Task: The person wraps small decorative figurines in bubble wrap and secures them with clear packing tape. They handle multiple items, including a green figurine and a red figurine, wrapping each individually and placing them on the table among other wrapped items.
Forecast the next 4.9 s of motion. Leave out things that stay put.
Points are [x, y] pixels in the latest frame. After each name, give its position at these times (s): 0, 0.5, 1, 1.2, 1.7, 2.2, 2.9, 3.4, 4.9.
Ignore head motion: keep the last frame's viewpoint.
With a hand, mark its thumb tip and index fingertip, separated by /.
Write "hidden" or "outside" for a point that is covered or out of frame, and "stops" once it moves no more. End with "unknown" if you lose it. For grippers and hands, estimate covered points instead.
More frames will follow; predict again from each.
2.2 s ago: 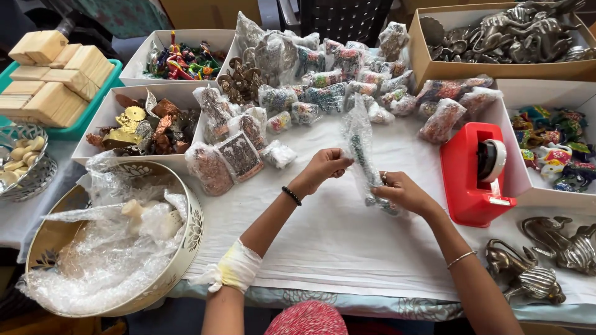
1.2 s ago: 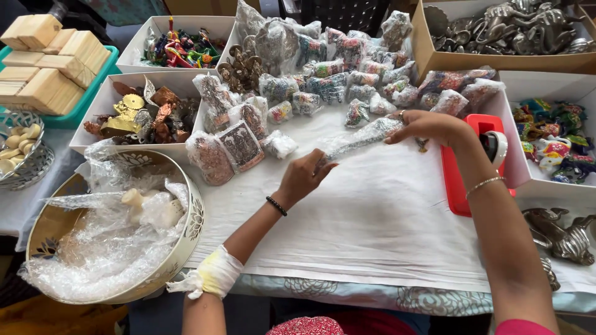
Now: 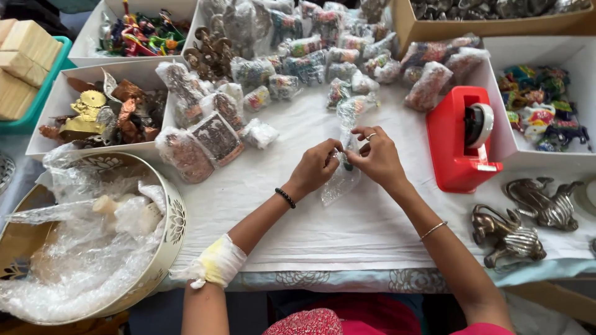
green figurine in bubble wrap: [348, 140] [356, 144] [363, 145] [366, 152] [366, 146] [367, 148] [359, 147] [357, 143] [350, 153]
left hand: [335, 157]/[340, 148] [343, 170]/[351, 165] [362, 170]/[377, 167] [369, 160]/[370, 162] [381, 160]/[381, 162] [368, 163]/[372, 168] [360, 182]/[374, 176] [359, 173]/[365, 165] [345, 132]/[319, 106]
right hand: [347, 152]/[354, 131] [369, 150]/[367, 141] [379, 155]/[376, 151] [381, 158]/[385, 144] [393, 159]/[391, 153] [391, 161]/[386, 155] [377, 167]/[378, 160] [370, 185]/[369, 168] [382, 182]/[381, 176]

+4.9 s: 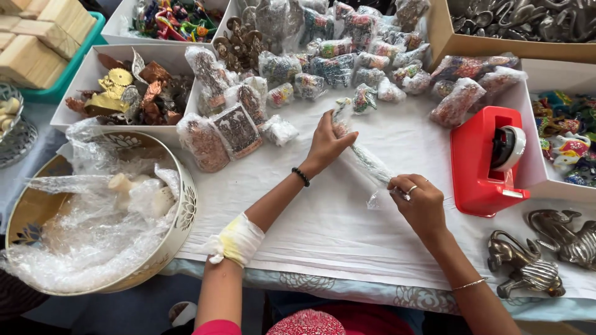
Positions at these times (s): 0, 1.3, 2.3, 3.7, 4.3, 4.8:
green figurine in bubble wrap: [361, 156] [365, 152] [379, 116] [375, 127] [369, 130] [366, 129]
left hand: [358, 135]/[334, 107] [382, 167]/[389, 139] [393, 124]/[390, 104] [388, 131]/[388, 89] [384, 118]/[385, 86] [380, 109]/[382, 89]
right hand: [392, 188]/[391, 182] [408, 165]/[410, 154] [395, 88]/[393, 79] [404, 88]/[411, 64] [392, 120]/[381, 102] [386, 117]/[385, 102]

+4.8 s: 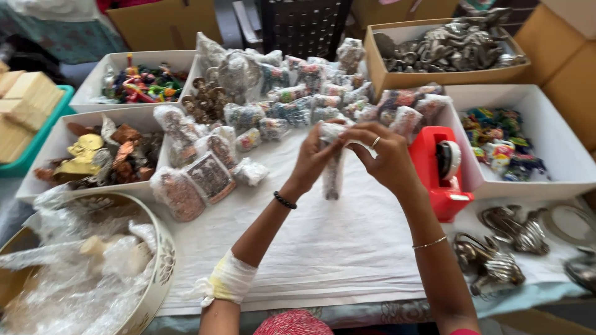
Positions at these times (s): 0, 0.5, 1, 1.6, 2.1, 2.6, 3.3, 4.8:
green figurine in bubble wrap: [332, 158] [342, 154] [341, 157] [338, 158] [325, 154] [320, 156] [355, 164] [356, 80]
piece of clear tape: hidden [466, 191] [473, 205] [360, 143] [336, 166] hidden hidden hidden
left hand: [342, 140]/[341, 123] [351, 137]/[347, 121] [351, 137]/[345, 123] [345, 139]/[345, 121] [320, 128]/[324, 115] [328, 145]/[318, 121] [310, 170]/[328, 156] [299, 159]/[320, 161]
right hand: [347, 146]/[344, 133] [472, 184]/[471, 186] [475, 211]/[480, 201] [365, 146]/[363, 147] [337, 165]/[344, 173] [323, 188]/[323, 166] [367, 156]/[359, 153] [370, 76]/[387, 77]

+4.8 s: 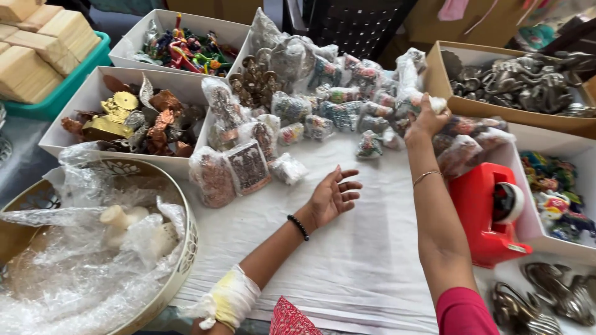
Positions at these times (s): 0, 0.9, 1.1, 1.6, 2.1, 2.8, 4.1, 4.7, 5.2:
clear bubble wrap sheet: hidden hidden hidden hidden hidden hidden [105, 221] [144, 210] [149, 210]
bunch of bubble wrap pieces: [88, 265] [88, 265] [88, 265] [88, 265] [88, 265] [88, 265] [49, 190] [77, 186] [67, 187]
left hand: [337, 166]/[357, 174] [340, 166]/[357, 174] [339, 167]/[355, 173] [314, 107]/[320, 115] [164, 132]/[151, 124] [38, 273]/[0, 239] [56, 190]/outside [141, 210]/[165, 191] [168, 209]/[153, 160]
right hand: [426, 93]/[443, 98] [416, 126]/[399, 116] [414, 130]/[398, 108] [344, 174]/[341, 157] [345, 174]/[342, 160] [345, 165]/[343, 159] [151, 214]/[148, 200] [162, 209]/[161, 207] [179, 211]/[178, 210]

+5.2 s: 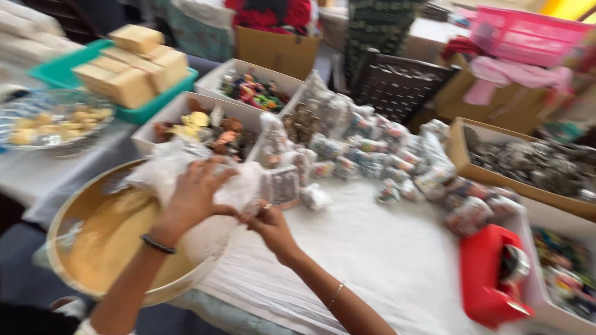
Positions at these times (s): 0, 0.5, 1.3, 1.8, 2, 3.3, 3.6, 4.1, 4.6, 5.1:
red figurine: [258, 93] [258, 93] [258, 93] [258, 93] [258, 93] [256, 89] [250, 71] [313, 89] [360, 227] [408, 244]
clear bubble wrap sheet: [223, 209] [229, 208] [347, 195] [409, 192] [393, 196] [371, 215] [372, 203] [377, 205] [396, 200] [396, 200]
bunch of bubble wrap pieces: [182, 175] [184, 178] [175, 205] [163, 216] stops
left hand: [238, 213]/[238, 170] [231, 215]/[224, 172] [146, 228]/[163, 204] [177, 156]/[175, 156] [359, 209]/[371, 184] [257, 110]/[256, 99] [254, 81]/[256, 71] [318, 103]/[310, 80] [362, 226]/[369, 207] [386, 246]/[388, 217]
right hand: [246, 217]/[245, 216] [246, 238]/[245, 237] [406, 205]/[405, 204] [404, 246]/[407, 244] [398, 250]/[400, 248] [402, 282]/[404, 276] [395, 270]/[398, 260] [391, 262]/[395, 257] [416, 257]/[426, 248] [393, 247]/[389, 238]

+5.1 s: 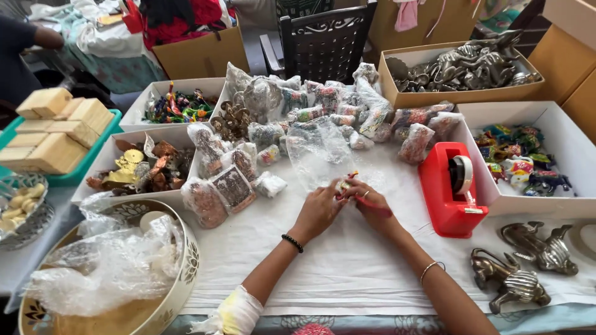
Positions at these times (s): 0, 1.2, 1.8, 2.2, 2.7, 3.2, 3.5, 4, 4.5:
red figurine: [361, 195] [400, 193] [333, 239] [330, 239] [364, 184] [397, 174] [336, 166] [350, 188] [345, 202]
clear bubble wrap sheet: [321, 154] [347, 172] [304, 166] [306, 185] [321, 190] [314, 196] [325, 194] [318, 200] [330, 202]
left hand: [344, 205]/[335, 177] [340, 226]/[336, 209] [339, 179]/[334, 159] [271, 147]/[270, 136] [339, 221]/[343, 198] [349, 229]/[337, 197] [349, 225]/[357, 194] [350, 231]/[333, 193] [336, 199]/[328, 177]
right hand: [352, 202]/[344, 196] [396, 176]/[398, 180] [354, 244]/[346, 231] [361, 238]/[353, 229] [373, 183]/[371, 181] [390, 179]/[397, 172] [343, 145]/[329, 151] [372, 183]/[357, 179] [356, 203]/[351, 194]

